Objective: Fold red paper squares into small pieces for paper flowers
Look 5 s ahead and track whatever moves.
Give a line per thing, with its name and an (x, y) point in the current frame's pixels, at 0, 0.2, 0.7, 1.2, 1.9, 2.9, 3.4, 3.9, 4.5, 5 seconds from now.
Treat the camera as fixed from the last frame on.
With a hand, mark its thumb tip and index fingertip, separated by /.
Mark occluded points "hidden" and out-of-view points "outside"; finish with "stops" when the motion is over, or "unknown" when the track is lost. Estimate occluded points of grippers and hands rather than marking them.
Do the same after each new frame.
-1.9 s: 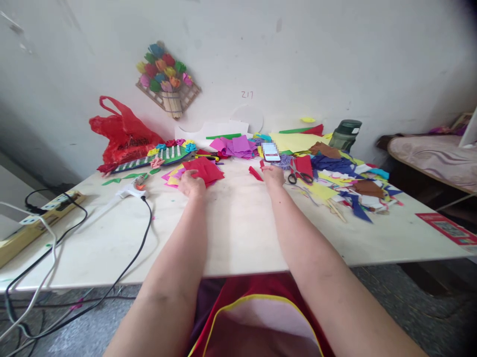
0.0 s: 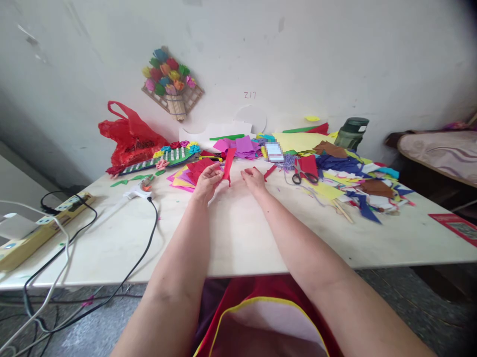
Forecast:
red paper square: (229, 164) (234, 169) (237, 177) (232, 179) (235, 185) (235, 192) stops
left hand: (223, 176)/(221, 164) (224, 176)/(222, 164) (221, 168)/(231, 170) (229, 180)/(228, 176) (218, 168)/(226, 173) (238, 175)/(233, 168) (233, 173)/(225, 183) (231, 175)/(223, 184) stops
right hand: (242, 172)/(243, 172) (243, 166)/(240, 171) (238, 174)/(240, 177) (238, 176)/(242, 181) (238, 179)/(242, 181) (235, 179)/(243, 184) (235, 179)/(244, 184) (238, 188)/(248, 188) (241, 188)/(251, 188) (245, 168)/(246, 186)

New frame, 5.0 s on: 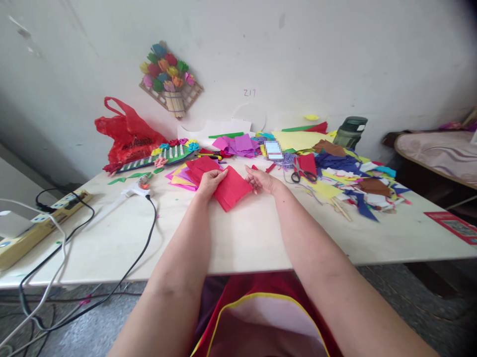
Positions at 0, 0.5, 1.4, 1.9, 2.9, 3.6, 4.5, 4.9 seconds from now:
right hand: (245, 166)/(246, 184) (237, 183)/(249, 183) (239, 182)/(240, 181) (242, 180)/(238, 175) (244, 175)/(241, 179) (239, 177)/(247, 181) stops

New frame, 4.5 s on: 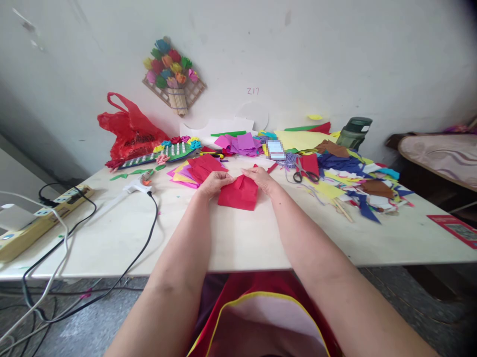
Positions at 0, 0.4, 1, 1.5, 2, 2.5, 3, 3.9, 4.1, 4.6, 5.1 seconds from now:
red paper square: (239, 193) (240, 193) (242, 185) (241, 184) (242, 183) (239, 187) (239, 190) (249, 177) (250, 175) stops
left hand: (236, 180)/(233, 184) (238, 179)/(233, 184) (235, 174)/(233, 177) (237, 172)/(233, 176) (236, 176)/(228, 184) (236, 174)/(230, 181) (237, 173)/(232, 180) (244, 162)/(240, 169) stops
right hand: (241, 172)/(250, 179) (241, 175)/(249, 179) (247, 163)/(245, 171) (238, 179)/(240, 174) (240, 179)/(242, 174) (237, 184)/(239, 179) (236, 185)/(238, 181) (271, 155)/(282, 152) (268, 155)/(281, 151) (266, 151)/(279, 147) (265, 151)/(280, 144)

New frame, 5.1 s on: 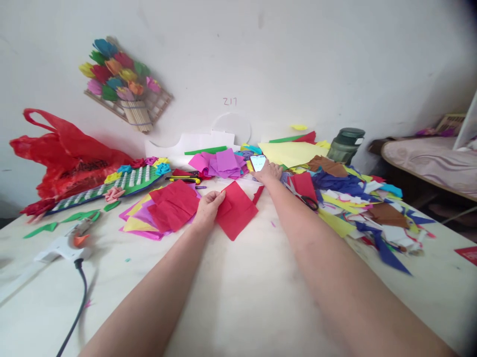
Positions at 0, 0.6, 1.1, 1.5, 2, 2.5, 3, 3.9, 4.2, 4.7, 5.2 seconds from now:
red paper square: (236, 209) (237, 218) (223, 242) (223, 245) (222, 245) (220, 248) (221, 247) (221, 250) (221, 251) stops
left hand: (226, 193)/(223, 201) (224, 200)/(220, 207) (214, 223)/(209, 229) (212, 229)/(211, 230) (212, 226)/(210, 230) (208, 226)/(206, 230) (208, 226)/(209, 227) (208, 222)/(208, 228) (213, 228)/(207, 231) (218, 230)/(213, 231) (221, 242)/(217, 228)
right hand: (251, 171)/(267, 161) (241, 179)/(238, 193) (223, 225)/(231, 225) (222, 228)/(231, 229) (221, 231)/(226, 229) (223, 229)/(216, 219) (227, 230)/(218, 226) (229, 231)/(217, 231) (228, 226)/(220, 230) (221, 231)/(232, 234) (222, 228)/(229, 232)

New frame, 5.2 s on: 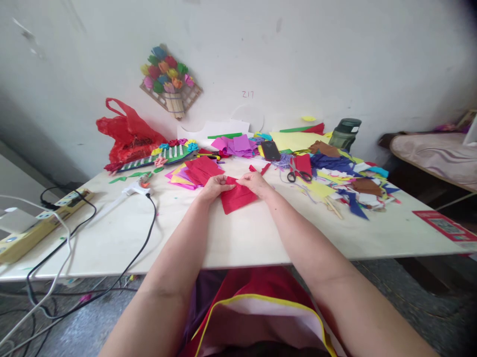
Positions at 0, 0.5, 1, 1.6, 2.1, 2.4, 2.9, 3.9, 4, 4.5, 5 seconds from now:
red paper square: (238, 196) (238, 198) (237, 198) (236, 196) (235, 195) (236, 196) (238, 198) (233, 184) (232, 182) (236, 183) (241, 180)
left hand: (236, 188)/(233, 183) (237, 189)/(235, 184) (236, 188)/(235, 185) (237, 188)/(238, 185) (235, 187)/(236, 183) (235, 187)/(236, 185) (238, 189)/(236, 190) (230, 175)/(231, 174) (228, 174)/(229, 173) (231, 179)/(230, 178) (234, 181)/(233, 181)
right hand: (237, 181)/(241, 186) (236, 181)/(245, 186) (234, 182)/(246, 185) (236, 182)/(246, 185) (237, 184)/(248, 188) (235, 182)/(242, 186) (234, 180)/(238, 183) (240, 169)/(238, 174) (238, 171)/(237, 174) (239, 174)/(241, 172) (238, 177)/(240, 174)

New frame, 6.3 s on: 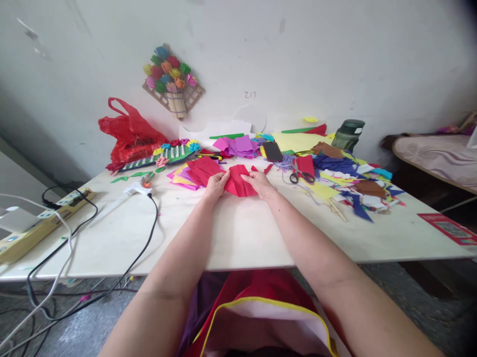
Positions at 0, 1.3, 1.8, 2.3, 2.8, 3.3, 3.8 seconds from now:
right hand: (241, 175)/(247, 181) (240, 179)/(235, 171) (242, 182)/(235, 179) (243, 181)/(235, 179) (238, 178)/(235, 181) (237, 179)/(235, 182) (240, 175)/(240, 181)

